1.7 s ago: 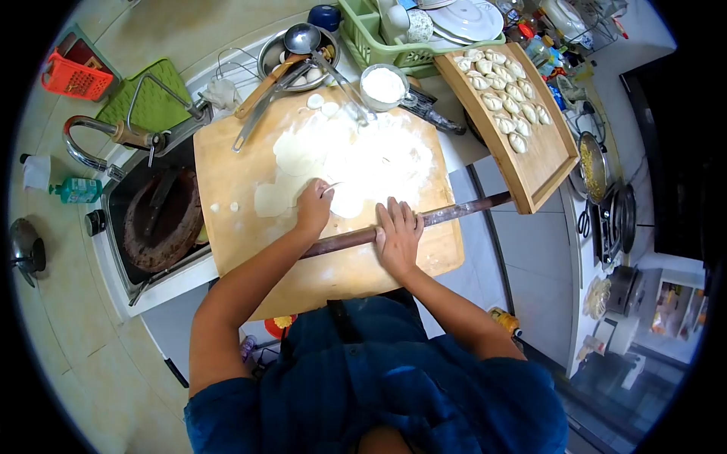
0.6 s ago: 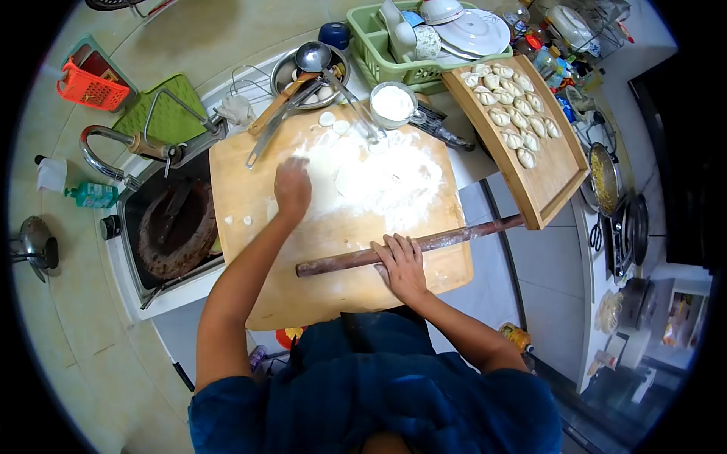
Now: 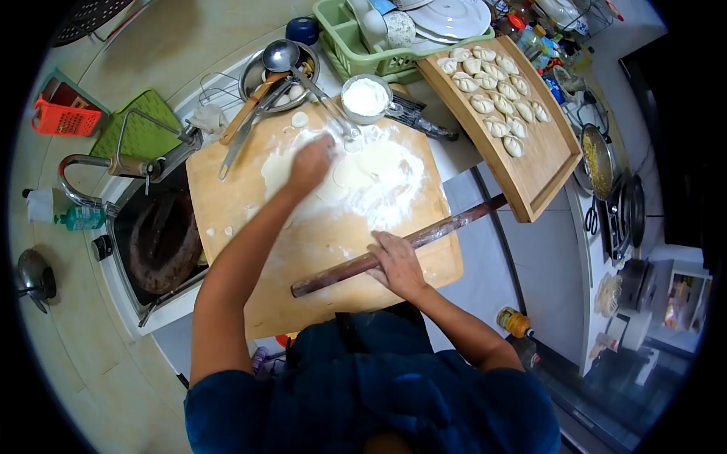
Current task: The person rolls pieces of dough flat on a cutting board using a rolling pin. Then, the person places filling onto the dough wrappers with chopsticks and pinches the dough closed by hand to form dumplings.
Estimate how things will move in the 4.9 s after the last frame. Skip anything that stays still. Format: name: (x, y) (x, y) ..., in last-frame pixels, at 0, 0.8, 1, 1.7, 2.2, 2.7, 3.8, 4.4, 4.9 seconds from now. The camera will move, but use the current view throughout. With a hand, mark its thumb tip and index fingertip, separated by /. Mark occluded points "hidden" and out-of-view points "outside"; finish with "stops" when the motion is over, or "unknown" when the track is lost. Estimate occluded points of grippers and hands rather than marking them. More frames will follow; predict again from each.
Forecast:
long dark wooden rolling pin: (404, 245) (394, 224) (383, 213) (396, 241) (394, 237) (394, 235) (395, 227) (394, 241) (402, 238)
round piece of white dough: (326, 143) (354, 222) (355, 213) (342, 228) (342, 222) (333, 223) (331, 221) (279, 135) (281, 146)
round piece of white dough: (300, 119) (300, 119) (300, 119) (300, 119) (300, 119) (300, 119) (300, 119) (300, 119) (307, 145)
left hand: (333, 157)/(331, 149) (346, 225)/(348, 217) (348, 212)/(349, 208) (336, 215)/(332, 210) (332, 207)/(328, 203) (320, 204)/(317, 202) (317, 218)/(315, 211) (290, 135)/(282, 131) (314, 151)/(306, 143)
right hand: (371, 271)/(371, 246) (372, 208)/(373, 181) (363, 180)/(365, 155) (377, 241)/(374, 218) (372, 233)/(368, 211) (370, 233)/(366, 211) (362, 222)/(359, 201) (354, 261)/(354, 241) (364, 263)/(366, 240)

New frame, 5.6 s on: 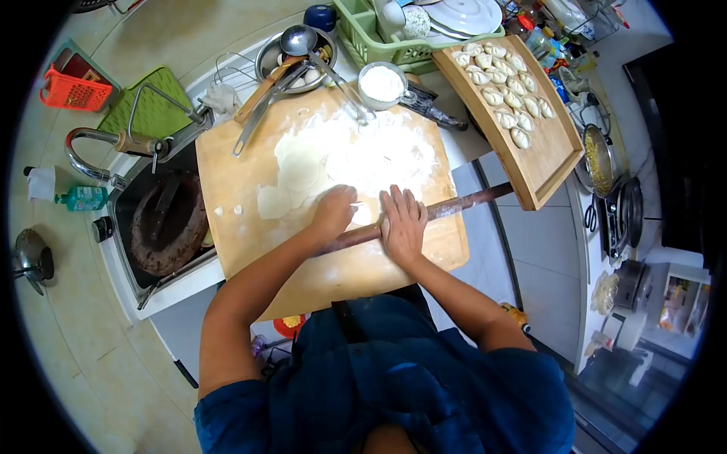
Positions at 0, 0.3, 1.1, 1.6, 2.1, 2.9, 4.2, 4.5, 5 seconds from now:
long dark wooden rolling pin: (412, 220) (398, 192) (405, 215) (406, 217) (408, 218) (399, 198) (407, 226) (415, 223) (416, 226)
round piece of white dough: (360, 212) (359, 190) (349, 210) (347, 206) (345, 206) (347, 189) (305, 125) (304, 144) (304, 144)
round piece of white dough: hidden hidden hidden hidden hidden hidden hidden (347, 108) (361, 197)
left hand: (354, 209)/(352, 202) (352, 193)/(353, 188) (342, 203)/(338, 200) (335, 200)/(331, 197) (331, 201)/(329, 196) (342, 191)/(339, 185) (312, 128)/(305, 124) (361, 114)/(352, 108) (364, 198)/(361, 195)
right hand: (385, 213)/(384, 187) (372, 162)/(373, 135) (381, 206)/(377, 185) (381, 215)/(378, 192) (377, 214)/(374, 191) (364, 183)/(364, 158) (370, 245)/(365, 226) (369, 245)/(365, 227) (379, 241)/(381, 214)

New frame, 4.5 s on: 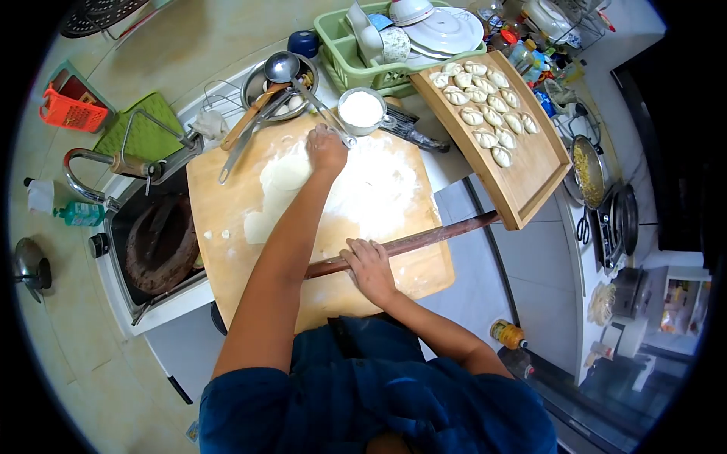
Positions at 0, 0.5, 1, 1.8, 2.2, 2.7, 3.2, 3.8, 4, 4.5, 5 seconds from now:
long dark wooden rolling pin: (395, 247) (396, 250) (390, 239) (381, 220) (382, 244) (380, 242) (383, 238) (384, 246) (377, 224) (389, 256) (400, 254)
round piece of white dough: (329, 134) (342, 223) (341, 234) (335, 218) (333, 228) (331, 230) (330, 232) (317, 230) (320, 218) (282, 171) (288, 178)
round piece of white dough: hidden (349, 159) (349, 159) (349, 159) (349, 159) (349, 159) (349, 159) (349, 159) (349, 159) (349, 159) (356, 186)
left hand: (343, 140)/(334, 134) (345, 224)/(342, 220) (332, 233)/(332, 226) (323, 218)/(321, 215) (317, 225)/(313, 221) (317, 222)/(313, 219) (319, 217)/(314, 212) (303, 224)/(298, 221) (310, 233)/(308, 226) (296, 174)/(294, 167) (360, 191)/(355, 181)
right hand: (351, 269)/(346, 252) (360, 266)/(361, 239) (366, 234)/(364, 209) (351, 202)/(350, 175) (359, 245)/(357, 221) (354, 238)/(351, 214) (352, 239)/(349, 215) (348, 259)/(352, 235) (335, 210)/(344, 185) (351, 277)/(350, 257) (365, 278)/(369, 259)

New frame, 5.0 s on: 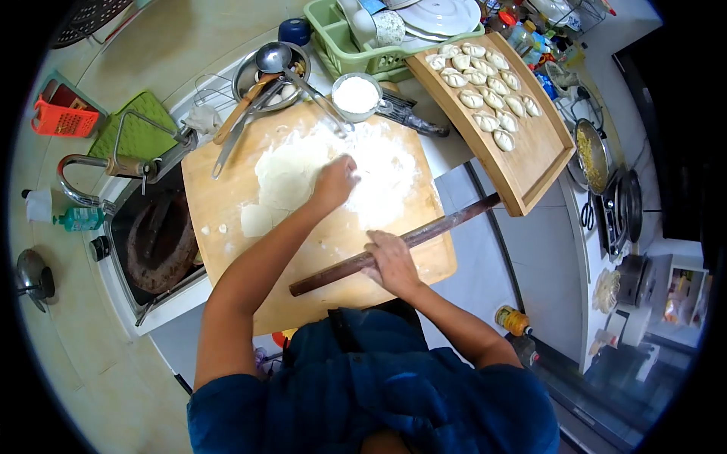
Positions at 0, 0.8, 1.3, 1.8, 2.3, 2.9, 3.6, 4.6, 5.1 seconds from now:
long dark wooden rolling pin: (401, 243) (398, 225) (395, 229) (396, 230) (395, 229) (397, 226) (382, 201) (402, 222) (422, 222)
round piece of white dough: (353, 174) (356, 218) (355, 220) (350, 214) (343, 216) (339, 218) (344, 193) (290, 255) (349, 268)
left hand: (358, 179)/(352, 169) (346, 221)/(346, 214) (345, 213)/(342, 208) (338, 206)/(334, 205) (332, 202)/(329, 198) (327, 212)/(326, 206) (338, 201)/(334, 193) (268, 246)/(282, 229) (335, 256)/(345, 247)
right hand: (366, 269)/(368, 249) (377, 215)/(378, 191) (382, 223)/(379, 197) (379, 221)/(377, 196) (378, 225)/(375, 202) (373, 225)/(374, 201) (361, 180)/(365, 154) (389, 264)/(393, 236) (445, 277)/(448, 254)

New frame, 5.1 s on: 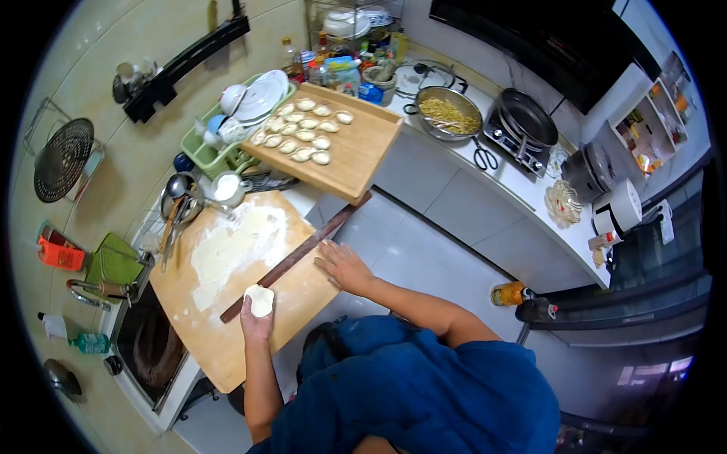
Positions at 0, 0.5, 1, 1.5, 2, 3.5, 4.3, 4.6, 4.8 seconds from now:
round piece of white dough: (260, 301) (350, 266) (407, 180) (411, 142) (435, 124) (434, 116) (444, 103) stops
pair of white chopsticks: (438, 123) (438, 123) (441, 123) (465, 104) (462, 99) (476, 112) (485, 101) stops
portion of yellow-green filling: hidden hidden hidden hidden hidden (451, 111) (449, 96) stops
left hand: (246, 295)/(252, 287) (335, 256)/(345, 252) (396, 167)/(405, 171) (401, 130)/(405, 135) (426, 113)/(428, 117) (425, 106)/(430, 109) (429, 91)/(440, 92) stops
right hand: (332, 278)/(318, 258) (457, 182)/(455, 169) (442, 119)/(437, 117) (464, 94)/(467, 101) (464, 87)/(462, 96) (484, 101)/(481, 106) (499, 87)/(491, 96) (490, 90)/(483, 98) (498, 88)/(490, 94)

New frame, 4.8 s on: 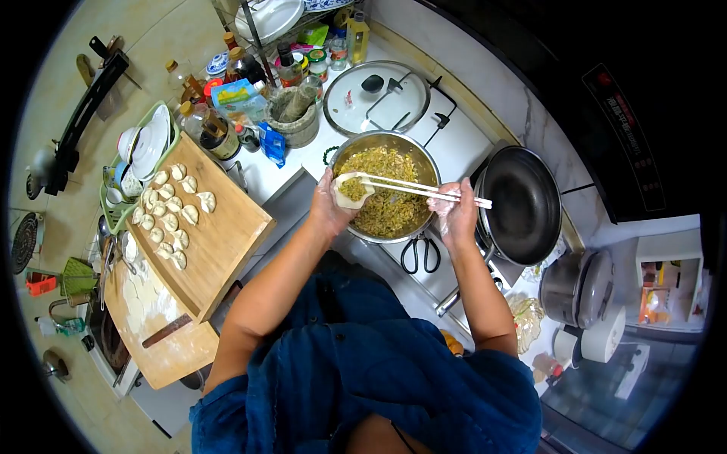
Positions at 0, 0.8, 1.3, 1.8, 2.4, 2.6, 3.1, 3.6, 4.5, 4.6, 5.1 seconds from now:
round piece of white dough: (352, 191) (334, 197) (350, 201) (351, 196) (343, 195) (346, 196) (355, 196) (353, 192) (343, 200) (342, 200) (342, 193)
pair of white chopsticks: (426, 191) (426, 196) (417, 194) (412, 196) (389, 227) (389, 231) (392, 263) stops
portion of yellow-green filling: (353, 190) (334, 197) (350, 201) (351, 198) (343, 194) (346, 195) (355, 195) (352, 191) hidden hidden hidden
left hand: (328, 168)/(357, 168) (312, 176)/(337, 178) (329, 177)/(353, 178) (330, 173)/(356, 174) (324, 174)/(347, 174) (326, 175)/(350, 176) (336, 178)/(354, 176) (339, 181)/(352, 176) (338, 185)/(344, 181) (336, 185)/(342, 182) (347, 194)/(347, 178)
right hand: (468, 180)/(445, 190) (448, 183)/(435, 193) (446, 180)/(432, 192) (453, 181)/(427, 195) (390, 234)/(391, 232) (391, 235)/(387, 231) (367, 223)/(360, 213) (367, 200)/(370, 195) (355, 195)/(355, 186) stops

